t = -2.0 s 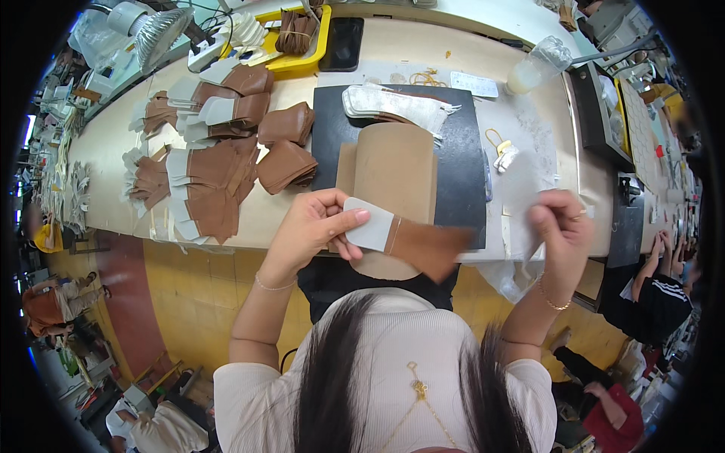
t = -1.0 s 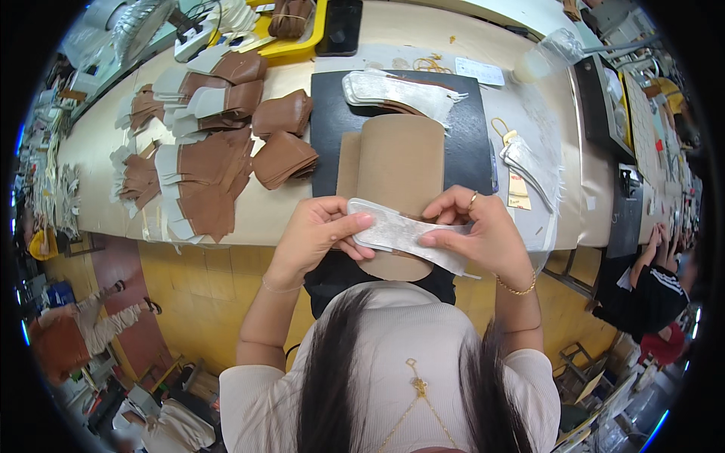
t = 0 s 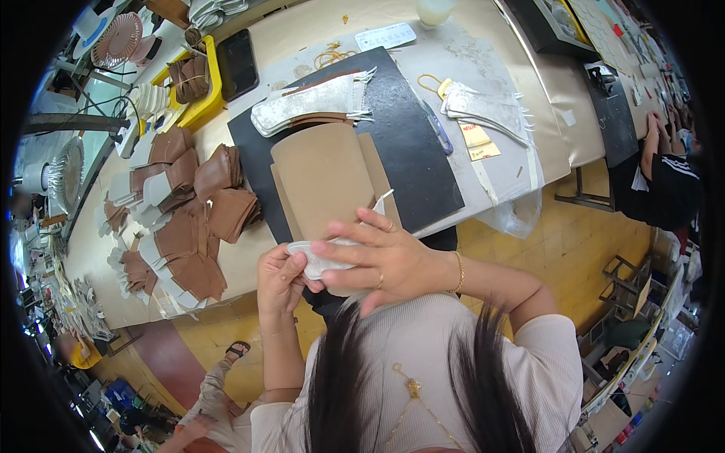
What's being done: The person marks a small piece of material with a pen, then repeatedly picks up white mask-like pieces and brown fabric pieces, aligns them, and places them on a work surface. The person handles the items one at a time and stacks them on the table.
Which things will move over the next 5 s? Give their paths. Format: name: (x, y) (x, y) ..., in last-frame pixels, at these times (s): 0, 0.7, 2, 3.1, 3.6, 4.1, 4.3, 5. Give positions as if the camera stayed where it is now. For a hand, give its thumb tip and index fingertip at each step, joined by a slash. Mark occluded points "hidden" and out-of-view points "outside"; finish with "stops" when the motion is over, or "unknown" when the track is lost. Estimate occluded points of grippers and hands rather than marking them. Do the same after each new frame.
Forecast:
brown leather piece with grey tip: (332, 177) (315, 81) hidden hidden hidden hidden hidden hidden
white curved lining piece: (334, 254) (317, 95) (310, 103) stops
brown leather piece with grey tip: hidden hidden (155, 182) (325, 228) (334, 231) (327, 224) (325, 224) (337, 219)
white curved lining piece: (487, 109) hidden (487, 112) (515, 148) (396, 215) (343, 229) (342, 229) (349, 226)
left hand: (295, 251)/(307, 249) (252, 107)/(259, 124) (141, 194)/(147, 179) (280, 231)/(295, 229) (278, 228)/(306, 237) (267, 227)/(312, 236) (289, 234)/(311, 239) (298, 241)/(308, 243)
right hand: (361, 318)/(317, 272) (503, 139)/(472, 114) (503, 136)/(510, 126) (513, 140)/(504, 129) (399, 209)/(403, 199) (327, 227)/(346, 214) (324, 226)/(346, 212) (361, 225)/(367, 191)

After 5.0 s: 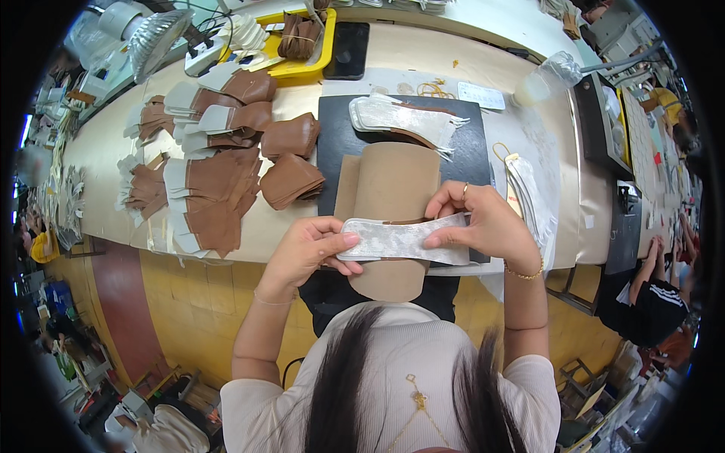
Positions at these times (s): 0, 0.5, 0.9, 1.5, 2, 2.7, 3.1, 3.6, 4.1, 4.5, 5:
brown leather piece with grey tip: (399, 230) (390, 231) (377, 233) (428, 97) hidden hidden hidden hidden hidden hidden hidden
white curved lining piece: (402, 240) (387, 240) (377, 242) (431, 115) (406, 117) stops
brown leather piece with grey tip: hidden hidden hidden hidden hidden (233, 116) (222, 111) (389, 248) (399, 241) (401, 244) (389, 242)
white curved lining piece: hidden hidden (542, 197) (530, 186) (523, 179) (525, 195) (550, 202) (504, 238) (411, 252) (405, 253) (389, 253)
left hand: (352, 234)/(355, 240) (342, 231)/(344, 236) (336, 233)/(339, 235) (365, 106)/(362, 116) (246, 102)/(233, 96) (218, 110)/(218, 114) (212, 104)/(223, 97) (372, 229)/(371, 245) (348, 207)/(366, 248) (367, 244)/(366, 251) (348, 242)/(347, 249)
right hand: (423, 243)/(435, 217) (413, 249)/(436, 199) (385, 310)/(383, 235) (525, 205)/(532, 190) (536, 206)/(541, 205) (531, 219)/(539, 221) (550, 213)/(552, 209) (519, 234)/(521, 229) (416, 243)/(421, 237) (414, 248)/(422, 237) (414, 249)/(430, 214)

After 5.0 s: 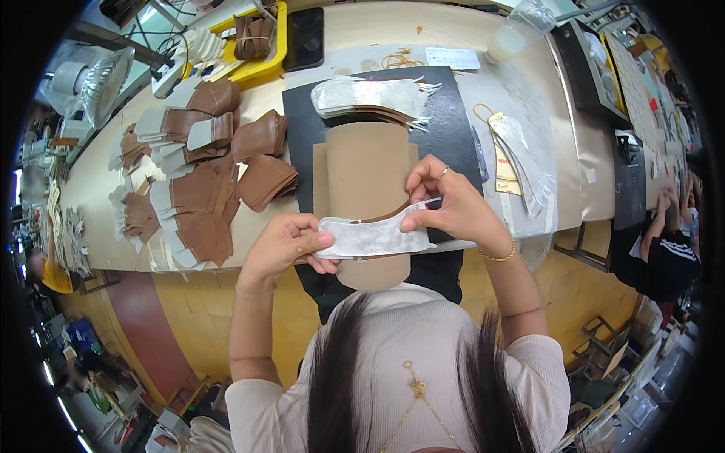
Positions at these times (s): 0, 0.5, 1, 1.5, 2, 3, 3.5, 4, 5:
brown leather piece with grey tip: (372, 226) (373, 217) (366, 221) (410, 94) hidden hidden hidden hidden hidden
white curved lining piece: (374, 238) (382, 225) (362, 234) (402, 111) (370, 96) stops
brown leather piece with grey tip: hidden hidden hidden hidden (215, 130) (193, 135) (371, 225) (377, 214) (378, 211)
white curved lining piece: (521, 159) (521, 159) (521, 159) (521, 159) (516, 147) (539, 162) (542, 154) (380, 241) (381, 226)
left hand: (330, 233)/(332, 240) (313, 236)/(319, 233) (319, 233)/(324, 238) (335, 117)/(331, 128) (213, 129)/(192, 117) (187, 134)/(184, 131) (357, 224)/(352, 222) (300, 200)/(342, 232) (334, 233)/(337, 236)
right hand: (397, 230)/(410, 191) (333, 321)/(295, 267) (415, 259)/(400, 190) (528, 159)/(532, 145) (529, 160)/(534, 155) (547, 160)/(545, 153) (546, 158)/(546, 153) (392, 221)/(400, 215) (410, 222)/(413, 180)

